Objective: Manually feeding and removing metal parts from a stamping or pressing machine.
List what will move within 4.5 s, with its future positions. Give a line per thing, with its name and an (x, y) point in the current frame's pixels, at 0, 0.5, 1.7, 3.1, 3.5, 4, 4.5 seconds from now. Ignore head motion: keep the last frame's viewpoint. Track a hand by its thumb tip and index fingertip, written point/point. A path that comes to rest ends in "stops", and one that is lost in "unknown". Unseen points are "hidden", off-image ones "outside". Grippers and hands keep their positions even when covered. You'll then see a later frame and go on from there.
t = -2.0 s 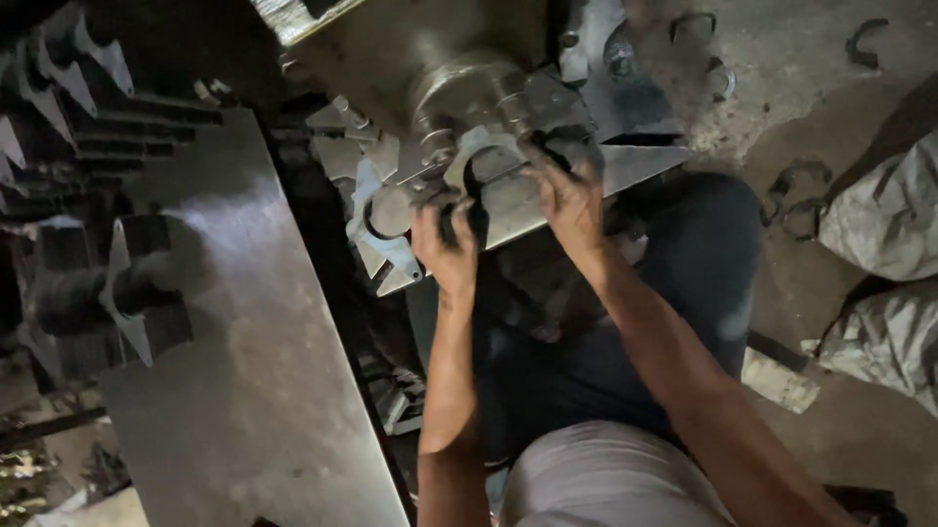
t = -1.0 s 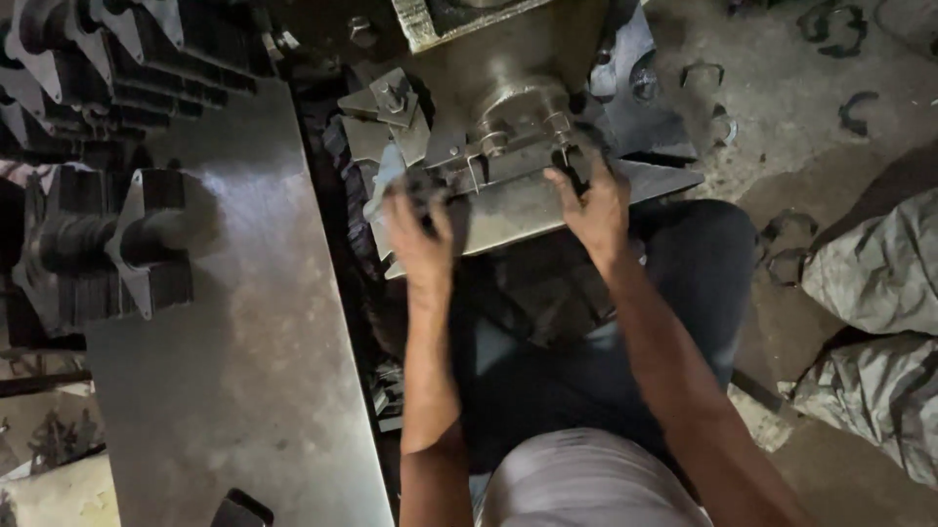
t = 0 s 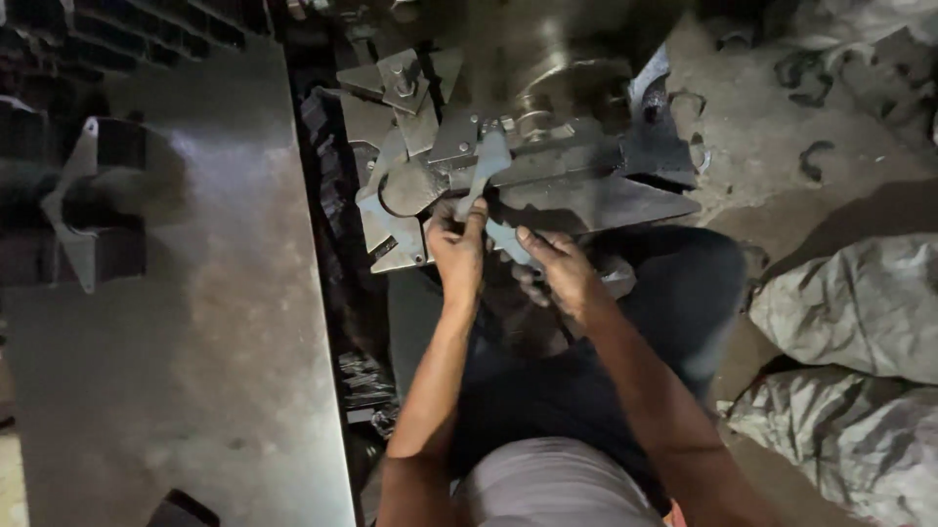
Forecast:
flat notched metal bracket: (478, 205) (482, 185) (484, 187) (548, 149) (559, 131) (535, 130) (547, 131)
left hand: (479, 201)/(471, 206) (478, 205)/(473, 208) (445, 169)/(439, 159) (509, 202)/(507, 198) (536, 172)/(556, 138) (490, 184)/(460, 154) (481, 181)/(483, 171)
right hand: (520, 228)/(511, 252) (524, 203)/(518, 227) (573, 179)/(547, 159) (546, 189)/(554, 148) (573, 172)/(586, 146) (562, 186)/(557, 155) (577, 172)/(570, 153)

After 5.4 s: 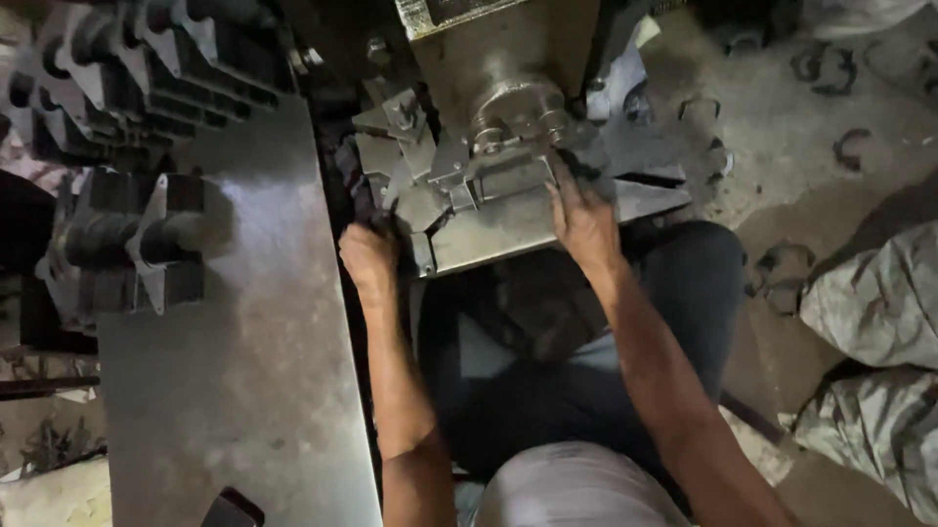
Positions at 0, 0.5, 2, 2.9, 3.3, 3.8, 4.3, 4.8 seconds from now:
flat notched metal bracket: (513, 161) hidden (858, 134) stops
flat notched metal bracket: (387, 222) (383, 221) (456, 189) (497, 174) (557, 149) (555, 154) (554, 147) (518, 149)
left hand: (378, 213)/(355, 223) (372, 217)/(371, 226) (479, 224)/(472, 218) (484, 202)/(481, 201) (505, 212)/(508, 201) (506, 217)/(507, 209) (523, 183)/(531, 156) (474, 217)/(462, 200)
right hand: (554, 184)/(561, 157) (716, 151)/(746, 133) (513, 200)/(505, 219) (530, 224)/(519, 221) (539, 218)/(528, 194) (533, 206)/(539, 181) (556, 190)/(568, 159) (551, 191)/(554, 168)

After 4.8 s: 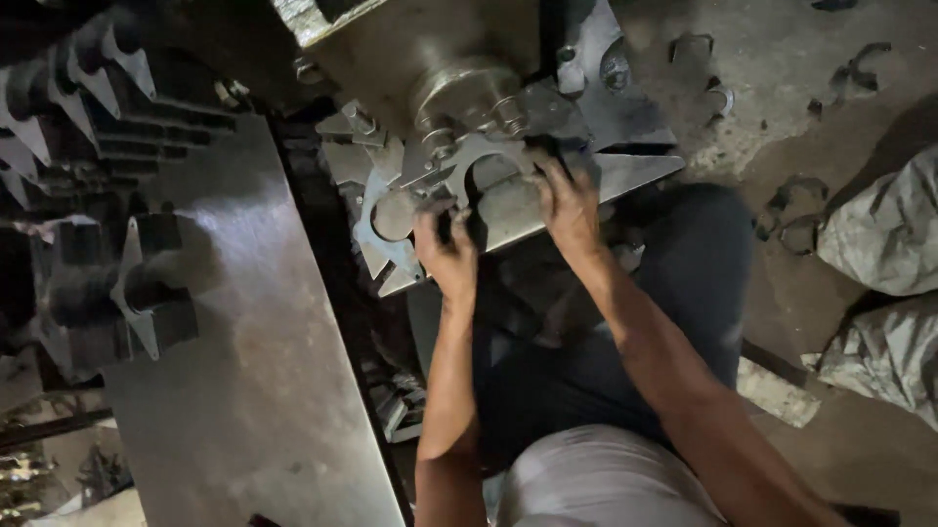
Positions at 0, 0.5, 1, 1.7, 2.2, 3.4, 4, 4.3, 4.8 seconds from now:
flat notched metal bracket: (484, 146) (510, 132) (509, 151) (726, 103) stops
flat notched metal bracket: (365, 231) (365, 231) (365, 231) (371, 227) (448, 225) (439, 196) (449, 195) (479, 171) (504, 154)
left hand: (461, 211)/(446, 197) (461, 198)/(456, 191) (418, 206)/(390, 195) (356, 230)/(351, 239) (436, 226)/(429, 240) (454, 232)/(441, 226) (425, 195)/(420, 182) (468, 195)/(465, 186) (480, 207)/(479, 198)
right hand: (536, 173)/(535, 150) (555, 168)/(545, 151) (537, 163)/(551, 142) (605, 163)/(614, 163) (505, 229)/(512, 248) (499, 182)/(482, 201) (528, 181)/(520, 183) (508, 211)/(495, 207) (512, 208)/(502, 188)

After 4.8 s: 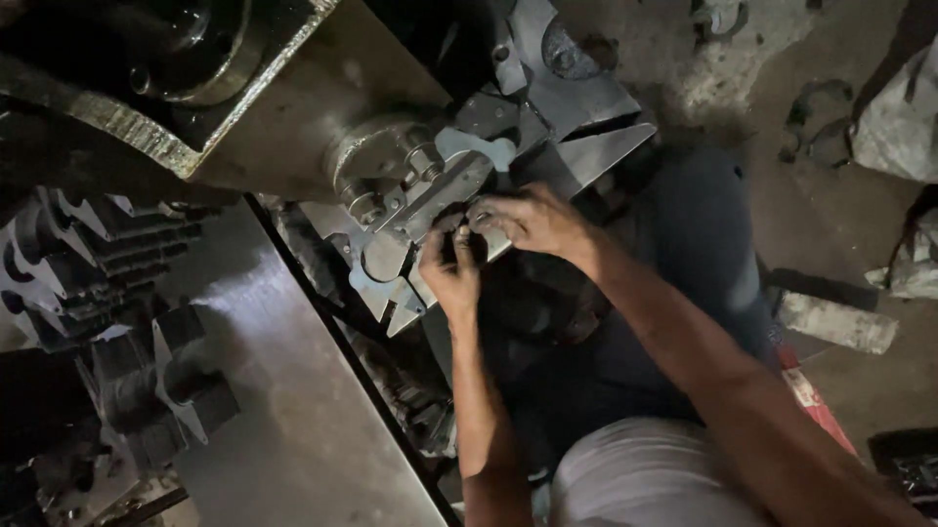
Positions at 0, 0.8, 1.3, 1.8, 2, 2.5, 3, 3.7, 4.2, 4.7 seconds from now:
flat notched metal bracket: (463, 170) (444, 167) (425, 176) (435, 170) (434, 176) (430, 191) hidden hidden hidden hidden
flat notched metal bracket: (359, 275) (359, 275) (359, 275) (359, 275) (359, 275) (355, 287) (346, 295) (409, 267) (401, 258) (392, 251)
left hand: (460, 228)/(456, 219) (452, 193)/(446, 155) (428, 245)/(415, 235) (424, 240)/(416, 231) (423, 235)/(415, 229) (345, 292)/(332, 300) (348, 280)/(334, 302) (414, 260)/(418, 272) (415, 272)/(415, 275) (425, 279)/(411, 281)
right hand: (491, 218)/(475, 202) (484, 179)/(484, 145) (497, 181)/(480, 163) (492, 171)/(485, 158) (482, 170)/(480, 155) (479, 174)/(486, 152) (585, 89)/(608, 86) (454, 264)/(467, 284) (450, 251)/(460, 270) (449, 230)/(448, 243)

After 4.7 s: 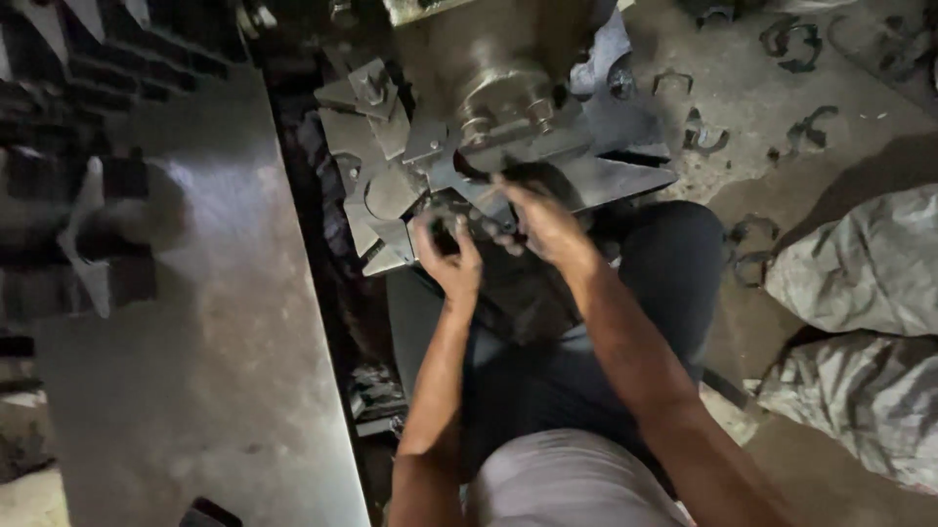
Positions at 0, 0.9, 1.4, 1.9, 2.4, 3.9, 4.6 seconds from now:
flat notched metal bracket: (447, 173) (513, 148) (533, 131) (533, 111) (517, 107) hidden hidden
flat notched metal bracket: (356, 205) (356, 205) (356, 205) (356, 205) (356, 205) (426, 202) (439, 176)
left hand: (458, 218)/(444, 213) (490, 187)/(490, 187) (510, 202)/(505, 195) (501, 153)/(511, 124) (467, 182)/(465, 175) (417, 207)/(409, 209) (439, 204)/(438, 210)
right hand: (505, 182)/(496, 194) (530, 201)/(515, 188) (528, 178)/(545, 134) (540, 163)/(552, 133) (552, 161)/(546, 138) (501, 203)/(526, 211) (482, 199)/(487, 224)

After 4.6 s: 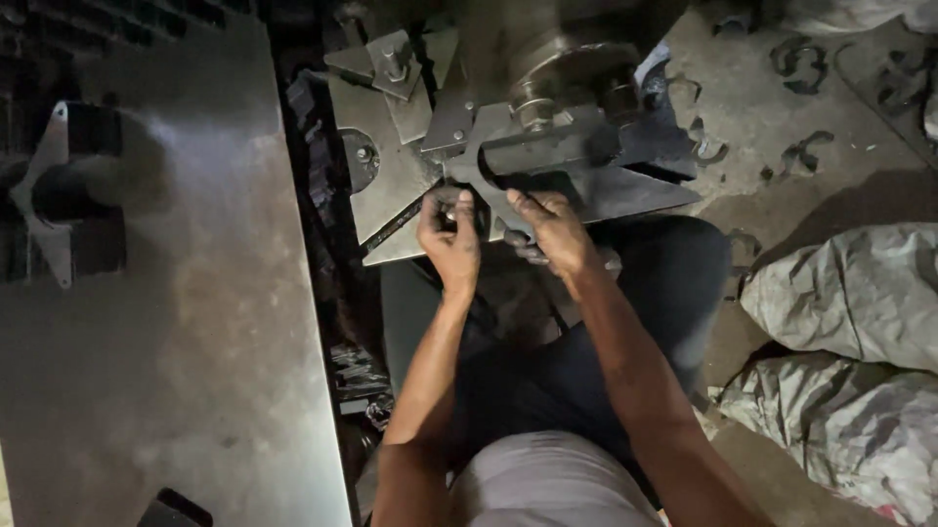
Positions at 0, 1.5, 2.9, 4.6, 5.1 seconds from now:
flat notched metal bracket: (469, 165) (513, 135) (522, 101) hidden hidden
left hand: (466, 195)/(464, 201) (485, 183)/(485, 180) (489, 146)/(437, 112) (409, 172)/(407, 167) (448, 156)/(438, 151)
right hand: (512, 194)/(513, 221) (547, 194)/(537, 167) (547, 163)/(567, 126) (711, 134)/(695, 122) (570, 138)/(573, 172)

